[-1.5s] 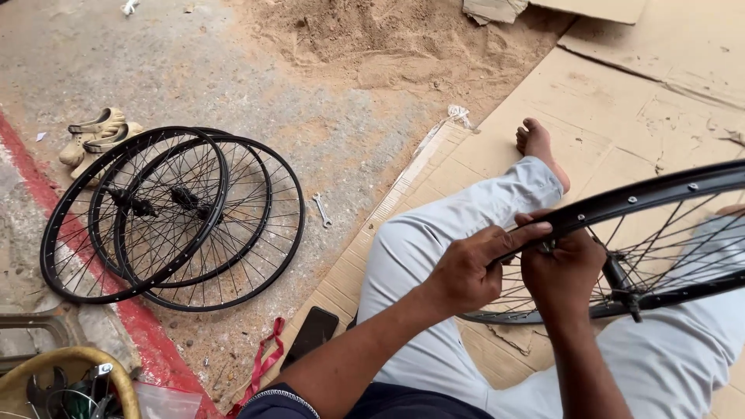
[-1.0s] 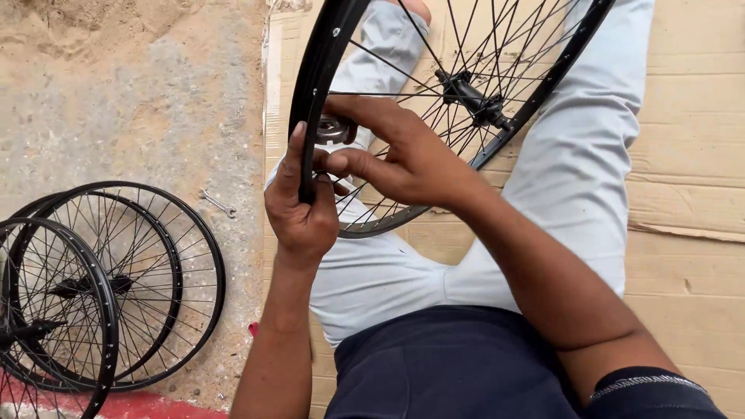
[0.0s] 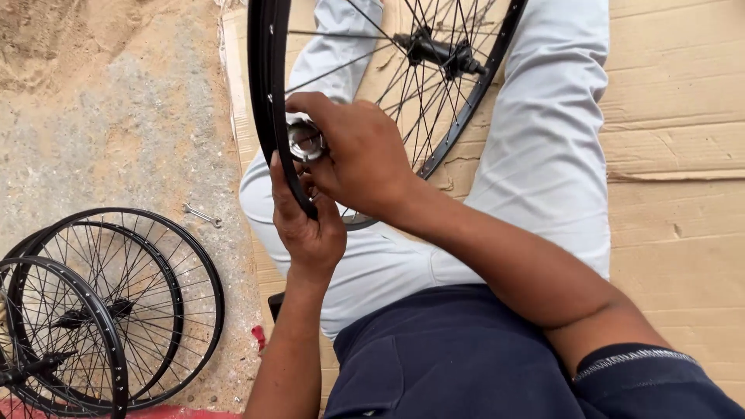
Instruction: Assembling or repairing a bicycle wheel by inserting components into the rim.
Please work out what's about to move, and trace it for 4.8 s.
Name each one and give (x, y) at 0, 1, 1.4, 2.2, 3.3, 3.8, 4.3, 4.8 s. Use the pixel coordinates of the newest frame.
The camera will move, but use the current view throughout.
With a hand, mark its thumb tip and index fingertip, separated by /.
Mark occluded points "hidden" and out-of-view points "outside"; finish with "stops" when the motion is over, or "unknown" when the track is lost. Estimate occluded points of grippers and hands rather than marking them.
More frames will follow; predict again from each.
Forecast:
black spoked bicycle wheel: (436, 52) (431, 68) (425, 63) (434, 75) (431, 72) (430, 68) (440, 70) (432, 71)
round metal spoke wrench: (305, 140) (302, 158) (304, 163) (322, 158) (309, 170) (298, 154) (302, 162) (300, 151)
left hand: (317, 194)/(272, 161) (316, 203)/(272, 178) (318, 201)/(267, 171) (322, 206)/(278, 179) (318, 200)/(275, 173) (312, 195)/(270, 167) stops
right hand: (302, 161)/(298, 104) (314, 162)/(301, 147) (308, 172)/(297, 151) (328, 176)/(328, 153) (305, 187)/(298, 154) (305, 177)/(296, 134) (313, 187)/(304, 157) (302, 179)/(296, 152)

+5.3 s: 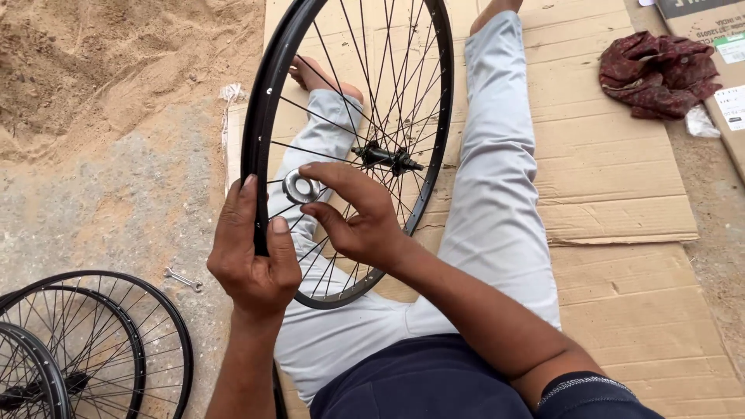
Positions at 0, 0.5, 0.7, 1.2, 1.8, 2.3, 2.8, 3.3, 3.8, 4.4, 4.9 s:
black spoked bicycle wheel: (382, 156) (368, 156) (363, 157) (346, 162) (347, 172) (358, 170) (376, 160) (384, 159) (402, 142) (382, 163) (374, 162)
round metal spoke wrench: (302, 186) (280, 178) (284, 181) (296, 169) (303, 176) (311, 186) (311, 180) (329, 187) (362, 148) (334, 173) (331, 184)
left hand: (270, 217)/(247, 177) (260, 207)/(250, 178) (263, 202)/(253, 172) (269, 201)/(258, 170) (277, 205)/(266, 175) (285, 210)/(276, 180) (288, 204)/(285, 173) (307, 212)/(302, 178) (332, 227)/(314, 185) (319, 219)/(302, 175) (317, 212)/(296, 170)
right hand: (308, 198)/(317, 165) (282, 189)/(272, 160) (278, 194)/(267, 173) (297, 188)/(286, 160) (301, 203)/(291, 170) (318, 193)/(307, 170) (321, 192)/(314, 155) (315, 193)/(304, 170) (352, 168)/(346, 150) (337, 178)/(328, 166) (323, 175)/(315, 166)

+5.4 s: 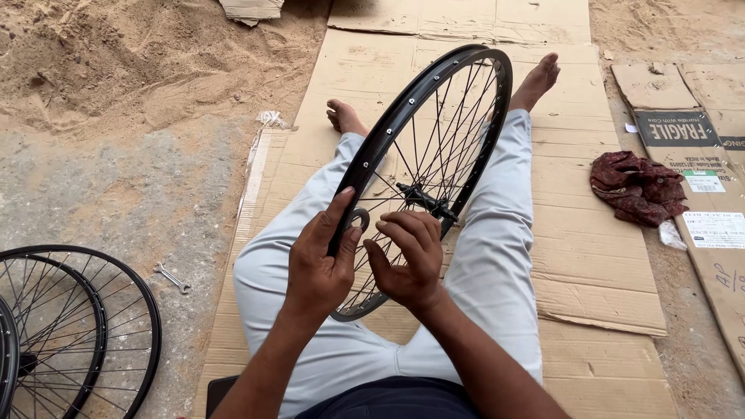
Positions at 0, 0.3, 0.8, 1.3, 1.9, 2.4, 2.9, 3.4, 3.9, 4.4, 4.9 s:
black spoked bicycle wheel: (424, 200) (434, 192) (441, 199) (453, 193) (453, 196) (454, 201) (466, 199) (454, 201) (460, 201) (455, 206) (442, 209)
round metal spoke wrench: (360, 220) (360, 216) (387, 209) (368, 205) (376, 203) (362, 204) (366, 203) (351, 208) (368, 210) (361, 211) (370, 207)
left hand: (359, 230)/(349, 188) (359, 228)/(348, 186) (358, 242)/(354, 201) (355, 238)/(355, 195) (354, 230)/(349, 194) (347, 235)/(342, 198) (339, 238)/(336, 199) (334, 239)/(330, 201) (338, 242)/(334, 205) (333, 242)/(331, 204) (337, 248)/(326, 199)
right hand: (370, 235)/(382, 220) (356, 241)/(362, 215) (379, 226)/(396, 196) (375, 198)/(363, 193) (363, 215)/(379, 181) (354, 211)/(364, 190) (351, 212)/(365, 178) (351, 216)/(352, 184) (363, 221)/(367, 187) (351, 245)/(368, 211) (364, 220)/(371, 191)

